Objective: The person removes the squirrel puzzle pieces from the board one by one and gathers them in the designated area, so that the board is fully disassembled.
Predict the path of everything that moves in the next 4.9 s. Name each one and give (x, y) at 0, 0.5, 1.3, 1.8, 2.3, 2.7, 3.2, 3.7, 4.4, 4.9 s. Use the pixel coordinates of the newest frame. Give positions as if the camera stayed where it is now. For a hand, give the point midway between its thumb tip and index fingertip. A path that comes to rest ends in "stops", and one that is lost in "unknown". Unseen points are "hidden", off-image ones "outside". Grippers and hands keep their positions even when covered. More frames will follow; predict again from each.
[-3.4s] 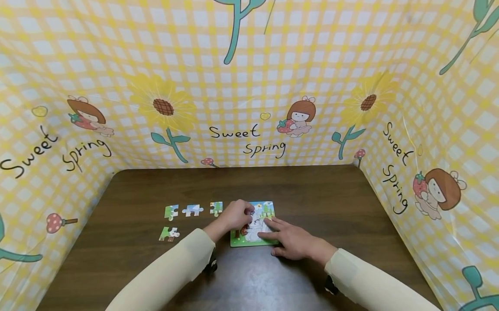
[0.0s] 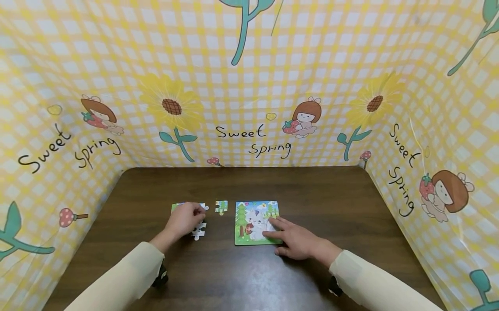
white and green tail-tip puzzle piece: (270, 221) (270, 221) (270, 221) (272, 222) (272, 223) (272, 221) (255, 214) (228, 225) (221, 228) (220, 228)
left hand: (198, 214) (234, 210) (255, 215) (255, 219) (259, 216) (259, 214) (243, 206) (217, 219) (211, 223) (210, 223)

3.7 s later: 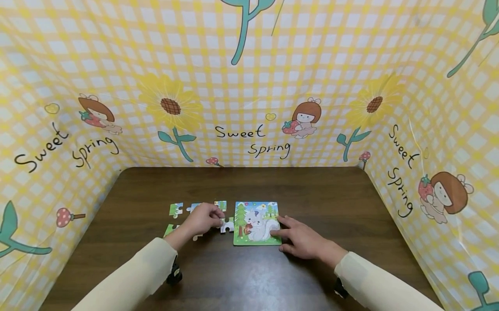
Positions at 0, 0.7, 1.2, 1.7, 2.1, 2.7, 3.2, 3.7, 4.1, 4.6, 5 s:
white and green tail-tip puzzle piece: (227, 225) (220, 228) (218, 229) stops
green and brown corner puzzle piece: (243, 236) (243, 236) (243, 236) (243, 236) (243, 236) (242, 236) (242, 236) (243, 236) (243, 235) (225, 232) (193, 243)
left hand: (216, 219) (210, 223) (209, 223) (223, 221) (232, 227) (233, 228) (235, 230) (236, 228) (236, 224) (218, 221) (188, 231)
right hand: (266, 238) (266, 238) (266, 239) (258, 240) (246, 248) stops

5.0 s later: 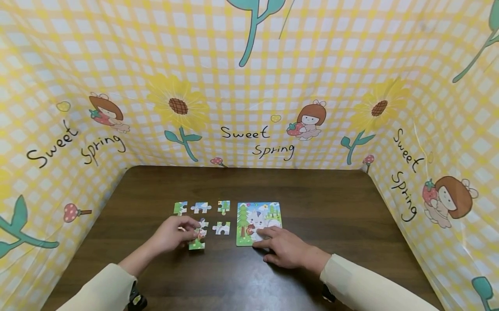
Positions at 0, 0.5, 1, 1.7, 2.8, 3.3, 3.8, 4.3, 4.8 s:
green and brown corner puzzle piece: (197, 241) (173, 252) stops
left hand: (192, 229) (170, 241) (168, 243) (172, 238) (249, 229) (249, 233) (246, 235) (248, 231) (248, 228)
right hand: (249, 249) (250, 250) (250, 249) (249, 249) (268, 243) stops

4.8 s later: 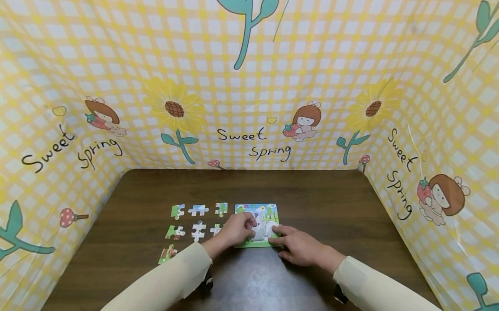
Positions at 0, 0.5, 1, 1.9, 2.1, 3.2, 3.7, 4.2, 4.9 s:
white squirrel-body puzzle piece: (258, 235) (234, 233) (204, 248) (196, 254) (196, 254) hidden (193, 249) stops
left hand: (246, 229) (223, 225) (194, 240) (185, 248) (185, 248) (242, 229) (258, 231) stops

